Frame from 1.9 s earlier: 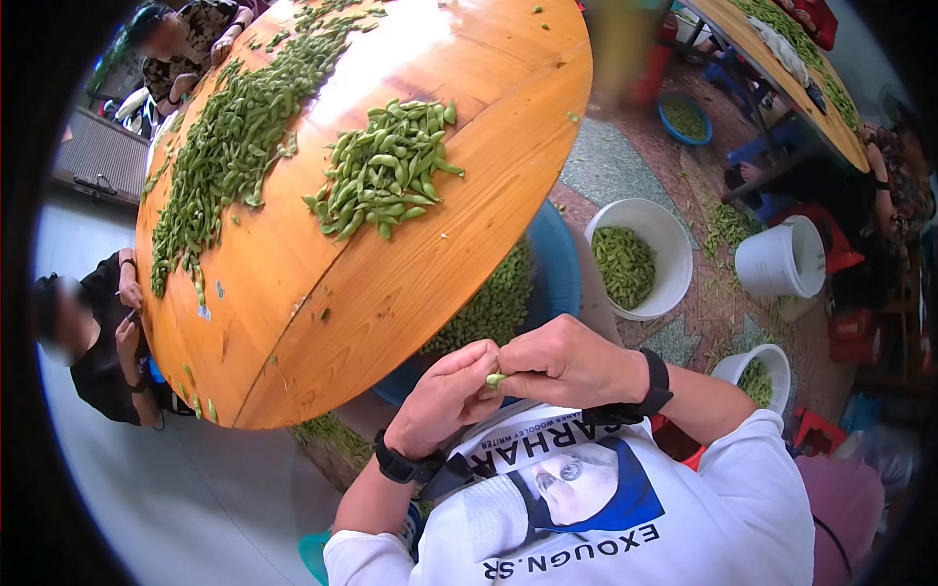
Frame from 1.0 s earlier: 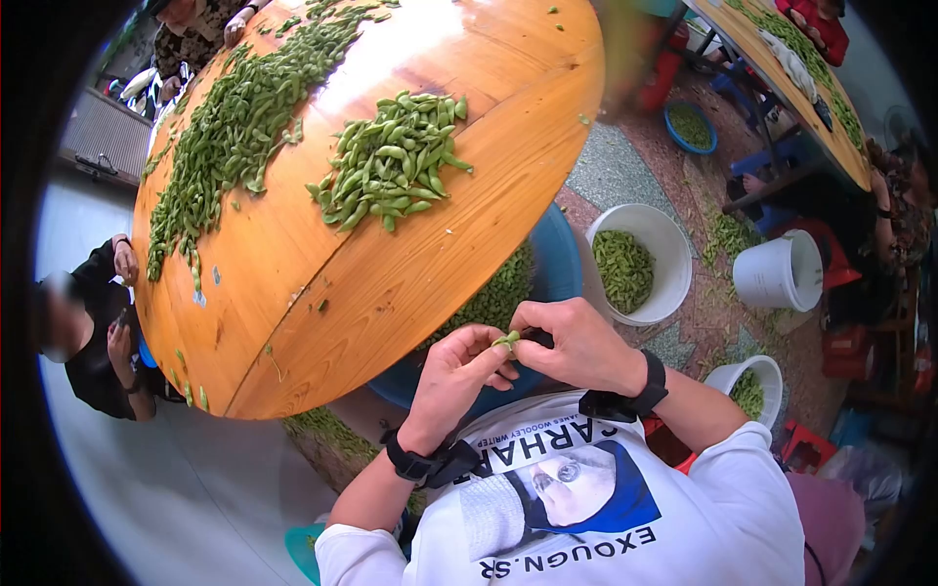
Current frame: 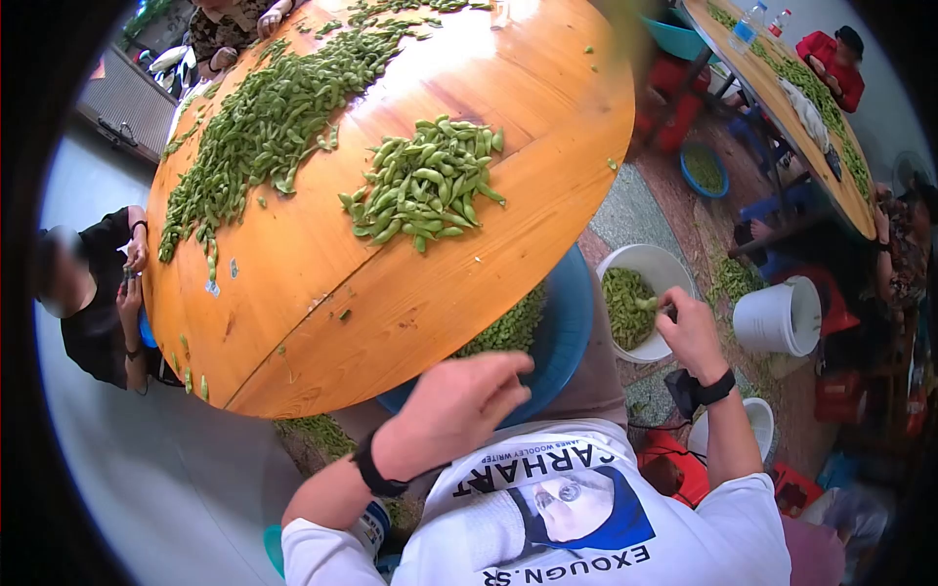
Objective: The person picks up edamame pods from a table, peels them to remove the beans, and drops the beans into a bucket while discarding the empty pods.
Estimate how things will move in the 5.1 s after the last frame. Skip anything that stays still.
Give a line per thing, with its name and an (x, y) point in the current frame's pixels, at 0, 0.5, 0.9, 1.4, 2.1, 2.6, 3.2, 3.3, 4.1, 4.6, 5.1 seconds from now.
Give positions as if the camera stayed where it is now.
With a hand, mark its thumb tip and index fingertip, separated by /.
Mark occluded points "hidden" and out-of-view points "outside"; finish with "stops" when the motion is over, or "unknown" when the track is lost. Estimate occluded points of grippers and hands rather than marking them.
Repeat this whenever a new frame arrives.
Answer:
small black-handled knife: (667, 311) (592, 325) (535, 307) (526, 314) (534, 325) (539, 322) (546, 319) (548, 319) (523, 325) (545, 331) (668, 288)
green edamame pod: hidden (464, 259) (461, 272) (495, 311) (502, 329) (497, 323) (507, 326) (509, 323) (497, 322) (507, 328) hidden
left hand: (518, 396)/(526, 366) (449, 271)/(442, 248) (454, 277)/(446, 261) (485, 317)/(486, 308) (490, 333)/(491, 323) (480, 308)/(495, 311) (494, 318)/(492, 320) (496, 315)/(498, 321) (484, 308)/(491, 306) (497, 315)/(505, 318) (460, 305)/(461, 284)
right hand: (665, 315)/(665, 305) (598, 327)/(588, 321) (527, 310)/(518, 297) (517, 312)/(507, 299) (522, 328)/(515, 324) (526, 325)/(519, 318) (510, 330)/(518, 321) (512, 329)/(518, 317) (510, 328)/(518, 310) (517, 337)/(523, 325) (674, 293)/(673, 280)

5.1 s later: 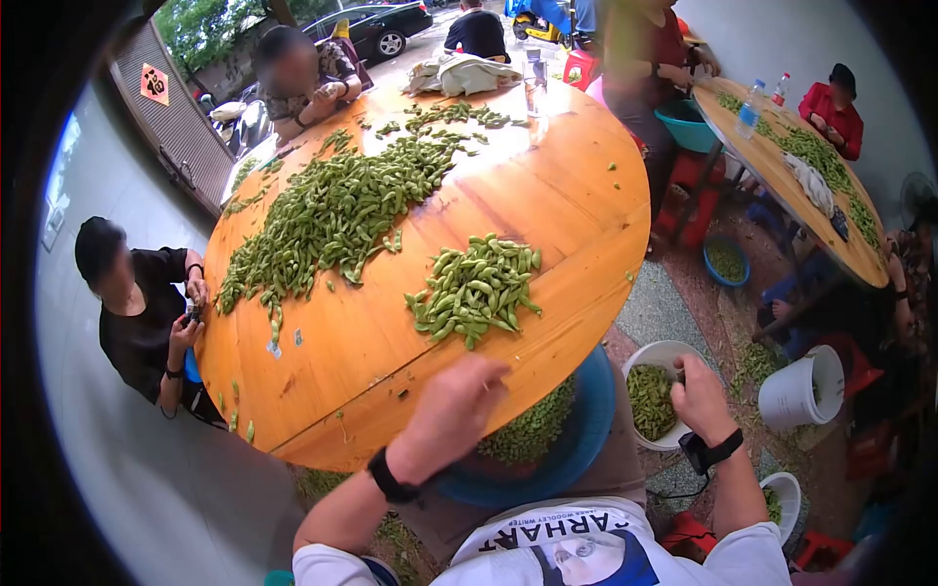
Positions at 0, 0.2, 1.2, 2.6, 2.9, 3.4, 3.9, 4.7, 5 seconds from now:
small black-handled knife: (679, 377) (664, 379) (547, 389) (560, 440) (562, 444) (580, 469) (580, 470) (579, 470) (592, 461)
green edamame pod: hidden hidden (512, 378) (534, 439) (537, 438) (542, 447) (526, 448) (534, 446) (543, 444)
green edamame pod: hidden hidden (517, 410) (540, 470) (531, 466) (524, 483) (505, 486) (523, 480) (529, 478)
left hand: (503, 391)/(505, 375) (467, 314)/(469, 292) (501, 386)/(504, 381) (525, 451)/(526, 444) (530, 447)/(531, 437) (529, 449)/(539, 447) (521, 453)/(522, 462) (524, 447)/(523, 458) (529, 457)/(534, 454)
right hand: (683, 380)/(682, 370) (667, 386)/(660, 375) (537, 388)/(531, 383) (546, 442)/(542, 440) (547, 445)/(544, 444) (551, 450)/(547, 455) (538, 450)/(538, 459) (536, 452)/(531, 453) (554, 440)/(546, 439)

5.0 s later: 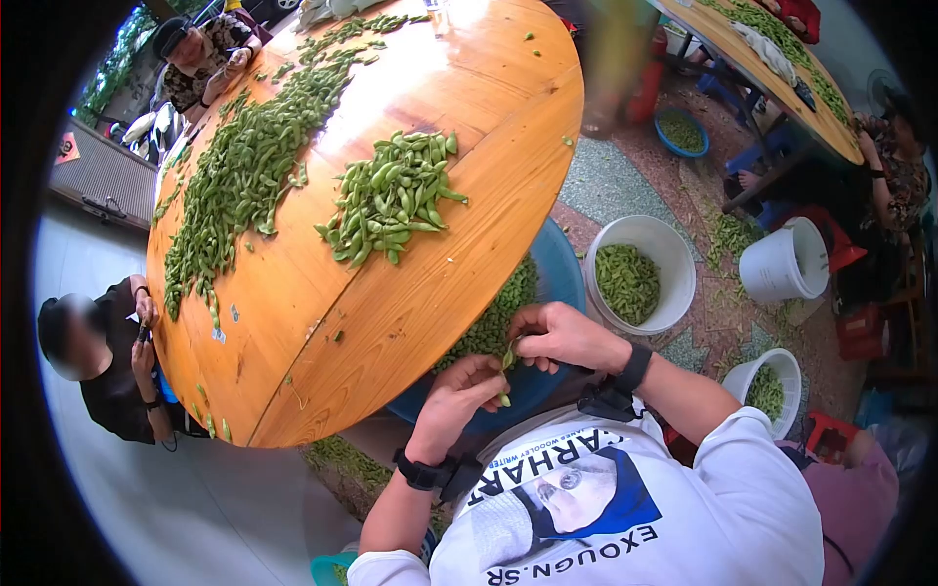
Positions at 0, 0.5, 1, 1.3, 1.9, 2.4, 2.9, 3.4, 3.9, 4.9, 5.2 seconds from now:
small black-handled knife: (570, 366) (581, 362) (590, 353) (591, 352) (554, 318) (523, 325) (523, 324) (522, 325) (525, 327) (523, 344) (522, 348)
green edamame pod: (509, 356) (527, 340) (536, 329) (537, 327) hidden hidden hidden hidden hidden hidden hidden
green edamame pod: (503, 398) (520, 368) (511, 367) (494, 336) (458, 328) (485, 320) (490, 322) (494, 325) (495, 333) (501, 358) (492, 360)
left hand: (496, 375)/(502, 370) (525, 370)/(534, 362) (502, 365)/(527, 357) (481, 350)/(495, 334) (443, 322)/(456, 309) (479, 334)/(480, 321) (487, 337)/(481, 334) (494, 341)/(489, 338) (488, 348)/(485, 345) (486, 361)/(497, 361) (490, 370)/(484, 367)
right hand: (518, 349)/(512, 349) (537, 335)/(535, 334) (544, 321)/(542, 316) (549, 325)/(549, 317) (546, 329)/(529, 319) (513, 332)/(500, 330) (512, 330)/(500, 329) (511, 326)/(499, 317) (512, 334)/(501, 330) (517, 356)/(509, 363) (513, 360)/(505, 355)

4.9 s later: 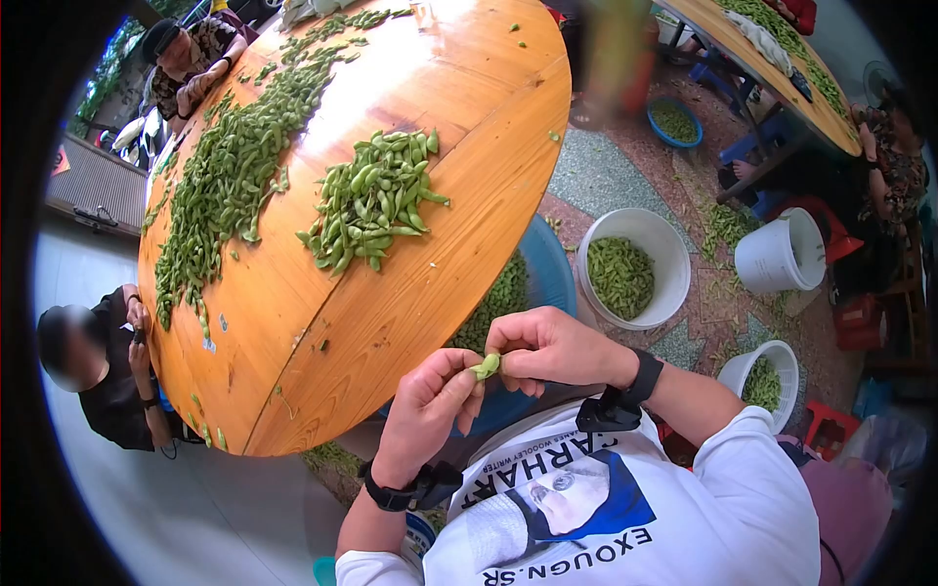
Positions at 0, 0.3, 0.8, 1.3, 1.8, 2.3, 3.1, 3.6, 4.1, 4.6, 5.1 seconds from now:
small black-handled knife: (509, 352) (508, 356) (502, 364) (527, 333) (649, 271) (582, 288) (501, 319) (503, 325) (509, 337) (521, 345) (521, 348)
green edamame pod: (487, 366) (478, 368) (479, 378) (513, 333) (620, 280) hidden hidden hidden hidden hidden hidden
green edamame pod: hidden hidden hidden hidden hidden hidden (466, 320) (475, 327) (483, 347) (491, 353) (495, 360)
left hand: (471, 370)/(483, 369) (476, 378)/(471, 375) (482, 389)/(473, 386) (471, 380)/(461, 384) (429, 294)/(430, 266) (381, 245)/(381, 228) (457, 335)/(454, 332) (473, 347)/(468, 338) (473, 364)/(470, 357) (485, 365)/(487, 362) (479, 359)/(498, 362)
right hand: (503, 365)/(495, 371) (499, 368)/(491, 363) (488, 373)/(487, 370) (511, 345)/(508, 330) (638, 276)/(639, 268) (584, 295)/(570, 288) (491, 326)/(474, 326) (493, 329)/(484, 319) (502, 342)/(493, 338) (511, 354)/(509, 359) (508, 359)/(506, 368)

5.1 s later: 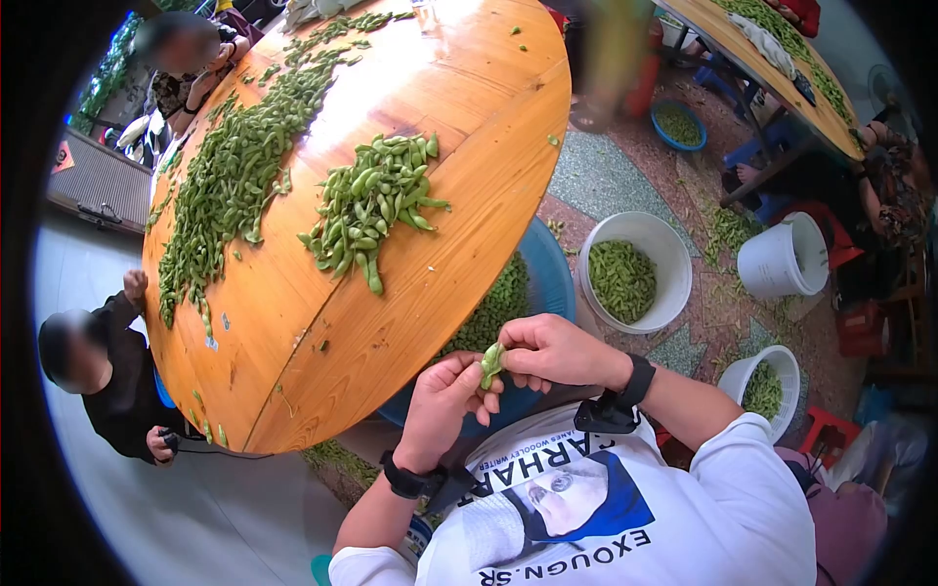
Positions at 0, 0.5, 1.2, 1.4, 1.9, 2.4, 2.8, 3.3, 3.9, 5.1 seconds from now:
small black-handled knife: (517, 352) (517, 354) (525, 357) (522, 364) (530, 360) (588, 319) (627, 289) (496, 341) (567, 314) (564, 344)
green edamame pod: (491, 363) (491, 367) (498, 373) (495, 375) (502, 375) (628, 288) hidden hidden hidden hidden
green edamame pod: (374, 274) (374, 274) (374, 274) (374, 274) (374, 274) (374, 274) (373, 270) (448, 339) hidden (493, 359)
left hand: (475, 362)/(495, 365) (502, 365)/(495, 368) (491, 370)/(498, 370) (490, 377)/(498, 374) (491, 382)/(506, 373) (490, 400)/(490, 386) (376, 291)/(360, 283) (434, 345)/(446, 340) (484, 406)/(488, 391) (501, 369)/(494, 363)
right hand: (504, 362)/(502, 371) (506, 360)/(507, 361) (514, 365)/(513, 366) (511, 371)/(510, 368) (520, 367)/(520, 368) (649, 285)/(644, 283) (628, 291)/(619, 287) (486, 346)/(474, 325) (559, 317)/(550, 309) (561, 349)/(550, 337)

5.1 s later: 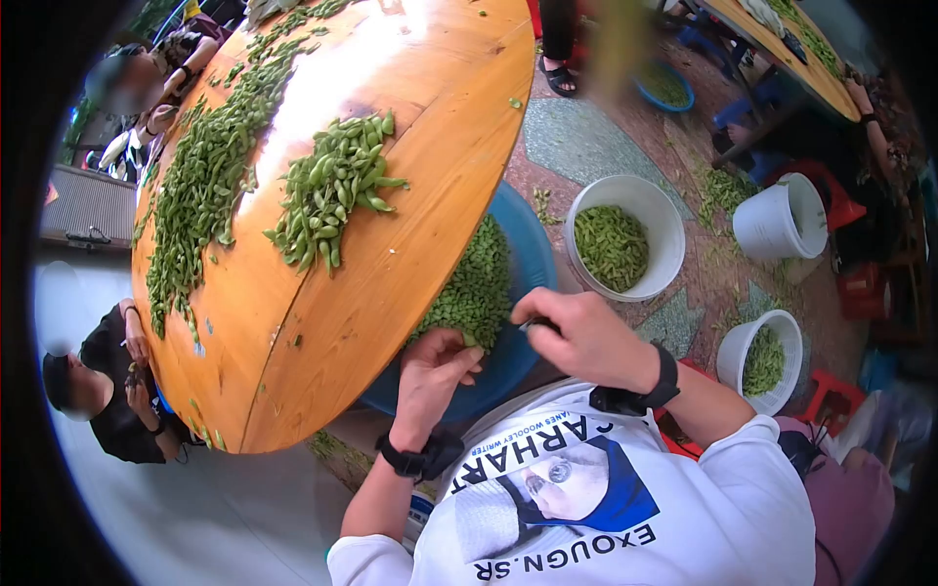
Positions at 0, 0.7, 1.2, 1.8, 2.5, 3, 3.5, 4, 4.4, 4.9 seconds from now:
small black-handled knife: (539, 322) (481, 360) (482, 357) hidden hidden (475, 340) (496, 313) (492, 326) (493, 327) (510, 323)
green edamame pod: (471, 340) (462, 362) (460, 362) (452, 367) (452, 347) (451, 346) (448, 336) (458, 330) (461, 327) (476, 331)
left hand: (479, 350)/(471, 344) (462, 377)/(454, 370) (456, 378)/(444, 373) (425, 370)/(435, 362) (459, 359)/(439, 344) (434, 339)/(448, 333) (414, 325)/(440, 323) (429, 337)/(423, 321) (439, 337)/(441, 320) (446, 335)/(449, 328)
right hand: (536, 328)/(524, 315) (475, 365)/(473, 352) (472, 363)/(461, 352) (460, 368)/(452, 367) (462, 347)/(459, 350) (458, 349)/(449, 346) (464, 328)/(469, 325) (458, 347)/(455, 325) (466, 336)/(462, 319) (486, 338)/(483, 319)

